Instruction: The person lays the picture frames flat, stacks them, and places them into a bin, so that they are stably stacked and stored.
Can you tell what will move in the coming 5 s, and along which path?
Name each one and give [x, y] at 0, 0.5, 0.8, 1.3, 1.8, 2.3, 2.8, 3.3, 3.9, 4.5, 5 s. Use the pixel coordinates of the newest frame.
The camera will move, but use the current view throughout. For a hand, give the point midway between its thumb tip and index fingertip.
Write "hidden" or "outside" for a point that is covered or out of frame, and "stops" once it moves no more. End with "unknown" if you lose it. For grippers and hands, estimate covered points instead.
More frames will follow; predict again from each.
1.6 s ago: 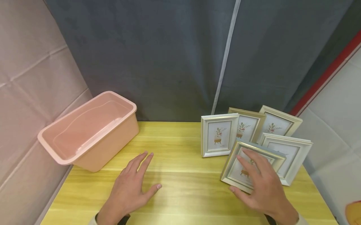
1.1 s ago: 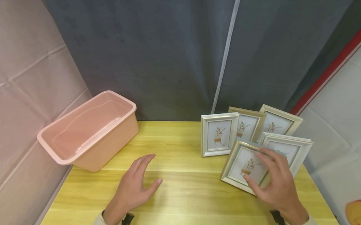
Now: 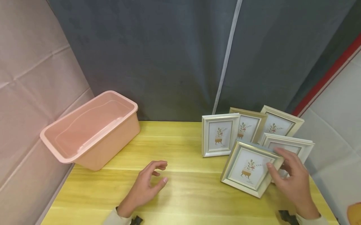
champagne-gold picture frame: [251, 167] [251, 171] [249, 174] [231, 179] [213, 181] [209, 180] [209, 175] [209, 173] [206, 173] [198, 178] [195, 178]
left hand: [167, 172] [171, 176] [173, 176] [181, 176] [194, 177] [194, 179] [191, 179] [186, 179] [178, 176] [170, 167] [170, 164]
right hand: [275, 158] [274, 162] [271, 163] [254, 163] [234, 160] [229, 158] [229, 155] [231, 154] [231, 163] [224, 169] [217, 168]

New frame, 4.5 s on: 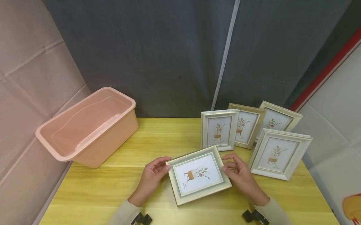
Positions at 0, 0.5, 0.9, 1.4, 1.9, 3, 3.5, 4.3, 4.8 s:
champagne-gold picture frame: [198, 174] [194, 172] [192, 171] [192, 172] [192, 171] [188, 174] stops
right hand: [223, 165] [217, 164] [215, 165] [214, 167] [216, 165] [280, 144] [313, 140] [306, 141] [304, 147]

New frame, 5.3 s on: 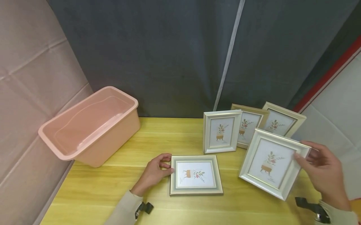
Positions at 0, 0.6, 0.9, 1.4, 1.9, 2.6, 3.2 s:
white picture frame with gold trim: [272, 163] [254, 164] [239, 169] [221, 172] [218, 169] [218, 161] [213, 156]
left hand: [173, 164] [175, 159] [185, 160] [199, 164] [199, 167] [195, 167] [188, 163]
right hand: [301, 151] [284, 154] [268, 156] [248, 157] [246, 154] [247, 152] [244, 157]

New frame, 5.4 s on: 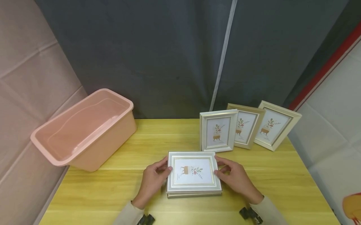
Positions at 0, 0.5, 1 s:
right hand: [215, 165] [217, 161] [228, 141]

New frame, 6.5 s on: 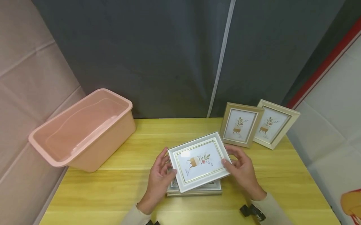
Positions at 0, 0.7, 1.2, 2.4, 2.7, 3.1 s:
white picture frame with gold trim: [200, 161] [194, 167] stops
right hand: [225, 154] [217, 157] [215, 160] [218, 158] [229, 142] [247, 121]

